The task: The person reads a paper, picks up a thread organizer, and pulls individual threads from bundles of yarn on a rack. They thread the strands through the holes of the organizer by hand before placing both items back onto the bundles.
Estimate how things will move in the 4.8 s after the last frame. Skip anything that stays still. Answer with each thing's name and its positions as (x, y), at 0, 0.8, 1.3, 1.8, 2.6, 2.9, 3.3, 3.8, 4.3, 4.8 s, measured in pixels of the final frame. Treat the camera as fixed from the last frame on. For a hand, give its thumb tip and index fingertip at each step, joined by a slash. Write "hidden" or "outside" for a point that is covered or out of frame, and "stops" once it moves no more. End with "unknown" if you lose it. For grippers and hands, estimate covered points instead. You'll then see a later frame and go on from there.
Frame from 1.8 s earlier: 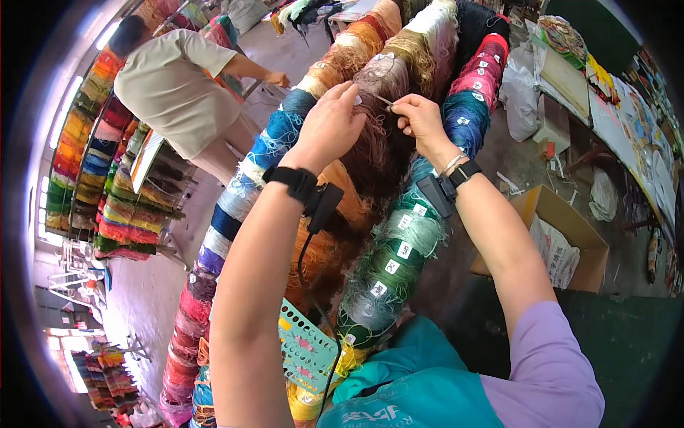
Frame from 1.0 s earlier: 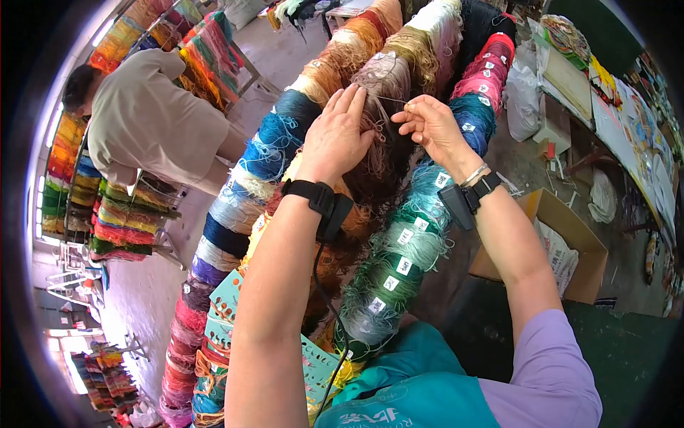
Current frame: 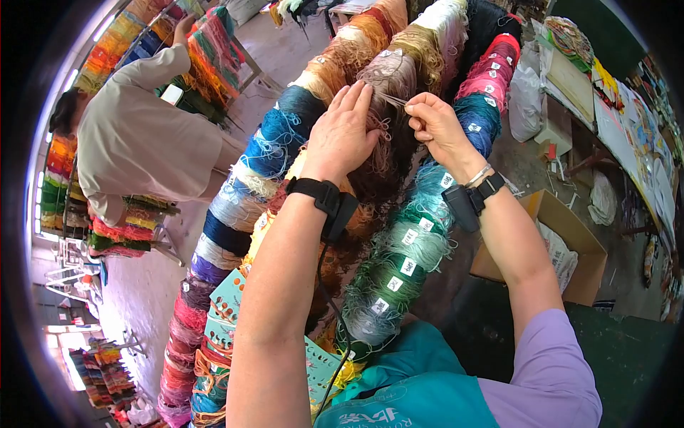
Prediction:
bunch of taupe thread strands: (395, 102) (390, 105) (390, 102) (395, 100) (501, 163) (541, 187) (573, 201) (342, 378) (276, 400) (283, 391)
right hand: (408, 105)/(411, 104) (400, 108)/(402, 110) (394, 110)/(397, 109) (406, 106)/(408, 105) (569, 166)/(567, 164) (624, 219)/(621, 223) (580, 182)/(582, 182) (346, 394)/(341, 380) (285, 412)/(264, 396) (288, 379)/(284, 375)

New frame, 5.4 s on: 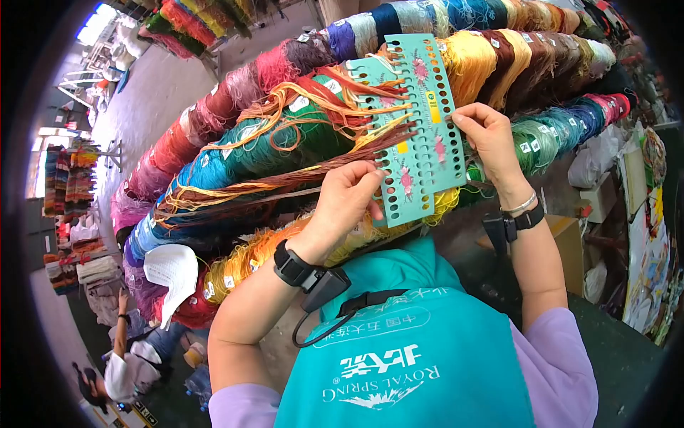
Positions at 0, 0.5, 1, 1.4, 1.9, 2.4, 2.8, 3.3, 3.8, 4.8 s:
teal perforated thread organizer: (417, 131) (411, 131) (412, 131) (411, 131) (411, 129) (411, 128) (413, 119) (417, 125) (433, 133) (433, 133)
bunch of taupe thread strands: (383, 174) (402, 171) (400, 173) (373, 173) (385, 172) (372, 188) (261, 201) (240, 191) hidden hidden
left hand: (384, 172)/(387, 178) (379, 179)/(387, 173) (379, 173)/(383, 179) (354, 176)/(356, 179) (377, 177)/(390, 184) (368, 181)/(371, 178) (172, 207)/(178, 228) (104, 208)/(109, 197) (473, 29)/(477, 22) (559, 53)/(566, 41)
right hand: (457, 117)/(454, 118) (397, 173)/(396, 168) (394, 177)/(394, 166) (383, 180)/(391, 165) (381, 177)/(392, 163) (384, 196)/(375, 169) (378, 199)/(372, 173) (388, 196)/(376, 171) (568, 93)/(566, 91) (574, 63)/(572, 65)

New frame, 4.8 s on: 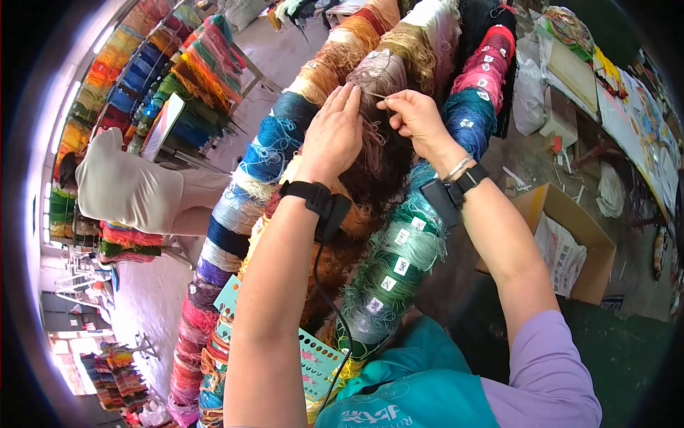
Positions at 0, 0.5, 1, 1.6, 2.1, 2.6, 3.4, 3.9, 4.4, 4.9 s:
bunch of brown thread strands: (374, 96) (376, 105) (366, 106) (374, 101) (376, 96) (374, 101) (376, 99) (380, 100) (378, 106) (498, 145)
right hand: (388, 99)/(387, 103) (382, 109)/(385, 103) (371, 108)/(376, 107) (380, 105)/(381, 107) (384, 102)/(386, 104) (376, 107)/(378, 107) (391, 103)/(398, 102) (403, 106)/(405, 103) (398, 115)/(396, 120) (620, 195)/(620, 193)

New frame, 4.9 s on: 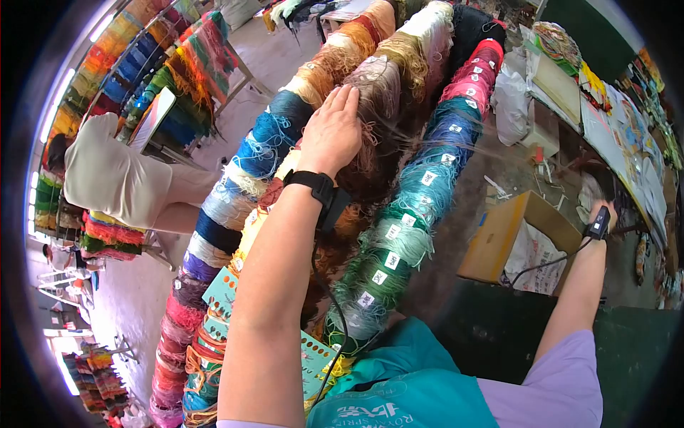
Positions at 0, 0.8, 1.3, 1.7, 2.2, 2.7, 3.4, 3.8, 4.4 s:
teal perforated thread organizer: (284, 342) (284, 342) (284, 342) (269, 346) (274, 329) (270, 327) (268, 341) stops
bunch of brown thread strands: (481, 153) (388, 324) (299, 414) (300, 413) (309, 395) (313, 386) (313, 395) (312, 397) (289, 369)
left hand: (352, 115)/(352, 89) (337, 333)/(346, 307) (274, 401)/(267, 398) (269, 400)/(278, 401) (275, 386)/(280, 367) (276, 366)/(283, 358) (264, 383)/(269, 383) (265, 384)/(277, 389) (274, 378)/(276, 376)
right hand: (599, 199)/(599, 197) (390, 302)/(390, 314) (279, 411)/(284, 406) (287, 402)/(284, 396) (283, 357)/(284, 352) (283, 361)/(283, 354) (275, 376)/(277, 363) (270, 372)/(275, 360) (270, 372)/(273, 348)

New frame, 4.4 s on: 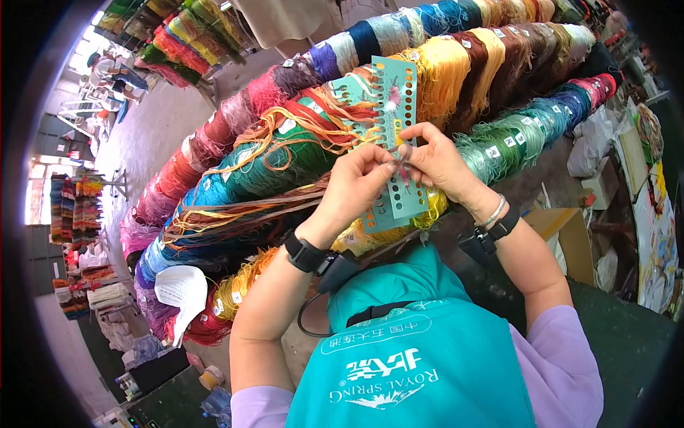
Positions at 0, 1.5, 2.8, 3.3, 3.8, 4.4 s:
white printed paper sheet: (182, 297) (182, 297) (182, 297) (182, 297) (176, 298) (181, 315)
bunch of brown thread strands: (404, 171) (332, 166) (254, 229) hidden hidden hidden
left hand: (393, 166)/(393, 167) (249, 166)/(266, 173) (286, 249)/(299, 239) (337, 219)/(345, 222) (183, 326)/(175, 311) (207, 340)/(198, 334)
right hand: (399, 153)/(402, 140) (407, 147)/(397, 147) (398, 153)/(397, 152) (386, 166)/(381, 146) (412, 136)/(414, 117) (244, 276)/(237, 276)

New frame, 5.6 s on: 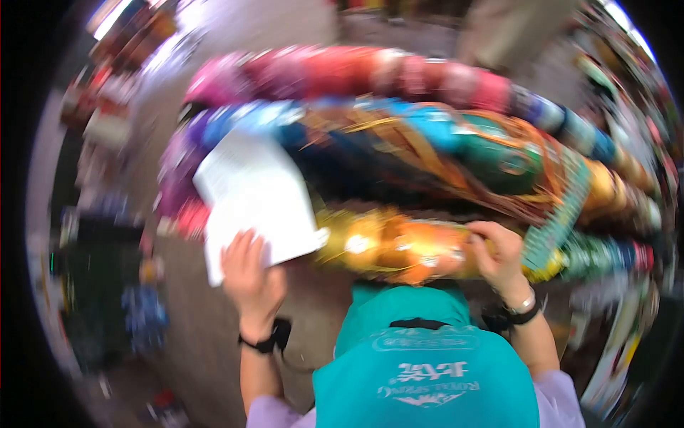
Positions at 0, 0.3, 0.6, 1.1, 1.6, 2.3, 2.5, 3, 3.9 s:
white printed paper sheet: (254, 203) (365, 202) (595, 210) hidden hidden hidden hidden hidden hidden
left hand: (264, 268)/(260, 240) (377, 209)/(385, 183) (582, 203)/(577, 188) (631, 210)/(639, 198) (628, 213)/(635, 190) stops
right hand: (476, 237)/(473, 229) (607, 228)/(605, 225) (642, 250)/(640, 247) (654, 250)/(652, 248) (654, 232)/(653, 230) (652, 230)/(652, 228) (653, 231)/(653, 229) (652, 225)/(651, 224) (656, 232)/(656, 232)

